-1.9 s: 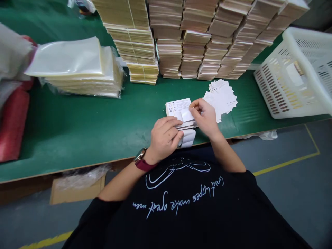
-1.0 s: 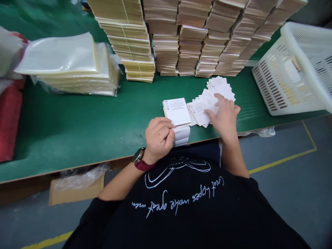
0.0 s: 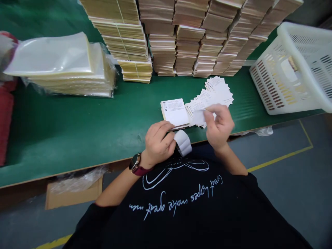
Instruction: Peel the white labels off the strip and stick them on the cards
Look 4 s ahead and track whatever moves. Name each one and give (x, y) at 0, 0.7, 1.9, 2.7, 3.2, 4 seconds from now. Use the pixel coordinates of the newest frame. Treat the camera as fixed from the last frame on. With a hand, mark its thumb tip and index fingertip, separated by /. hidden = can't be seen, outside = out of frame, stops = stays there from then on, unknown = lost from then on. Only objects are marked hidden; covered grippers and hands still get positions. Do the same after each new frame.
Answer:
loose pile of white cards: (213, 98) (213, 98) (212, 99) (212, 101) (212, 100) (217, 92)
white adhesive label: (199, 116) (177, 117) hidden hidden hidden hidden
right hand: (206, 113)/(203, 115) (177, 109)/(184, 100) (192, 129)/(192, 112) (206, 119)/(201, 114) (215, 109)/(207, 105) (192, 115)/(189, 104)

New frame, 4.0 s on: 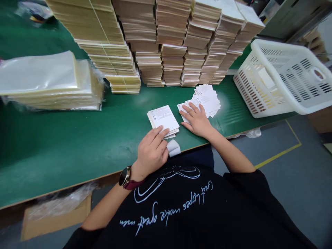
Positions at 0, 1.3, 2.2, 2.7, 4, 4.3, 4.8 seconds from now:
white printed card: (164, 119) (164, 119) (164, 119) (169, 119) (182, 138) stops
white adhesive label: hidden (169, 150) (167, 125) (171, 125) hidden hidden hidden
right hand: (182, 123)/(179, 112) (176, 144)/(174, 148) (169, 118)/(172, 110) (172, 117)/(179, 122) (172, 117)/(174, 119) (171, 118)/(171, 120) (171, 117)/(179, 118)

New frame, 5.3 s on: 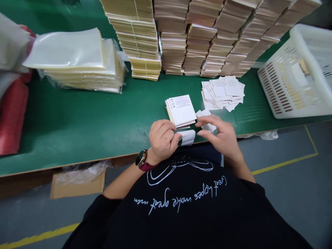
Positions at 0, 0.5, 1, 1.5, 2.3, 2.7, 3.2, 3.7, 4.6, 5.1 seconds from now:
white label strip: (187, 138) (184, 141) (180, 141) (188, 138) (188, 138) (189, 138) (186, 139) (194, 138) (189, 137) (188, 138)
white printed card: (182, 110) (182, 110) (182, 110) (182, 110) (183, 109) (190, 105) (207, 119) stops
white printed card: hidden hidden hidden hidden hidden hidden (184, 109) (184, 109) (184, 109) (198, 107)
white adhesive label: hidden hidden (180, 139) (191, 110) (187, 116) (191, 112) hidden hidden hidden hidden
white adhesive label: hidden hidden hidden hidden hidden hidden hidden (213, 121) (187, 115) (200, 114)
left hand: (178, 133)/(176, 139) (179, 137)/(181, 140) (175, 135)/(183, 136) (180, 134)/(182, 136) (183, 132)/(182, 134) (183, 134)/(184, 135) (178, 132)/(177, 137) (181, 134)/(183, 135) (183, 132)/(184, 134) (180, 134)/(179, 139)
right hand: (200, 130)/(197, 121) (193, 134)/(186, 136) (185, 132)/(183, 135) (194, 104)/(196, 105) (185, 108)/(194, 107) (198, 100)/(196, 105) (193, 135)/(192, 132) (221, 117)/(216, 119) (190, 104)/(194, 100) (203, 106)/(205, 106)

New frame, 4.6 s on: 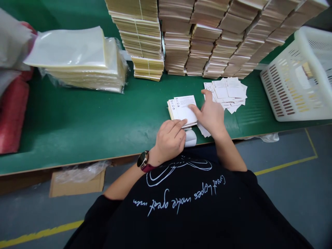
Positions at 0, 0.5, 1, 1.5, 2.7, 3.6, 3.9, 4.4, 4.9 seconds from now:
white printed card: (185, 110) (200, 109) (207, 127) (207, 127) (207, 127) hidden hidden hidden hidden
white printed card: hidden (184, 112) (184, 112) (184, 112) (187, 108) (213, 120) (213, 120) (213, 120) hidden
white adhesive label: (188, 116) (201, 115) (217, 124) hidden hidden hidden hidden hidden hidden
white adhesive label: hidden hidden (188, 137) (206, 121) (190, 115) hidden hidden hidden hidden
white adhesive label: hidden hidden hidden hidden hidden hidden (190, 142) (192, 110) (188, 115)
left hand: (184, 134)/(185, 135) (181, 135)/(181, 140) (179, 134)/(178, 129) (181, 137)/(181, 140) (184, 138)/(185, 138) (177, 134)/(179, 136) (184, 142)/(188, 141) (183, 137)/(185, 136) (184, 135)/(186, 135)
right hand: (192, 105)/(196, 101) (205, 107)/(207, 108) (194, 139)/(192, 137) (213, 120)/(210, 121) (187, 107)/(195, 108) (194, 141)/(190, 133) (194, 139)/(191, 138) (197, 103)/(197, 105) (191, 107)/(192, 104)

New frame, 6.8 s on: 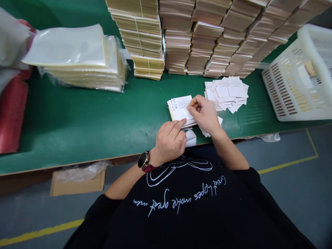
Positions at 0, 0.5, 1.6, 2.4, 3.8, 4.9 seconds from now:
white printed card: (183, 110) (185, 110) (215, 121) hidden hidden hidden
white adhesive label: hidden hidden (187, 132) (188, 114) hidden hidden
left hand: (184, 136)/(185, 137) (185, 136)/(186, 136) (181, 136)/(183, 132) (183, 137)/(186, 136) (179, 136)/(179, 140) (182, 137)/(184, 137)
right hand: (190, 108)/(190, 109) (188, 111)/(196, 109) (194, 139)/(194, 137) (190, 109)/(192, 110) (201, 134)/(200, 124) (191, 109)/(193, 109)

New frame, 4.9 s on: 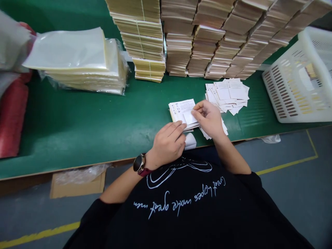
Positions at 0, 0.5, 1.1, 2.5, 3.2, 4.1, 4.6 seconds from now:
white label strip: (190, 142) (190, 142) (191, 143) (197, 150) (187, 140) (188, 142) (194, 147)
white printed card: (183, 112) (185, 114) (199, 110) (224, 123) (224, 123) (224, 123) hidden
white printed card: hidden hidden (181, 113) (181, 113) (181, 113) (189, 112) (223, 127)
white adhesive label: (190, 118) (189, 120) (199, 117) hidden hidden hidden hidden
white adhesive label: hidden hidden hidden (224, 127) (185, 118) (191, 119) hidden
left hand: (183, 140)/(185, 139) (183, 139)/(183, 141) (184, 140)/(183, 142) (186, 143)/(187, 145) (180, 138)/(184, 139) (183, 139)/(184, 139) (186, 141)/(183, 149)
right hand: (192, 112)/(194, 112) (188, 113)/(197, 109) (207, 108)/(204, 112) (234, 120)/(229, 122) (191, 112)/(191, 114) (199, 108)/(196, 111) (204, 149)/(202, 144)

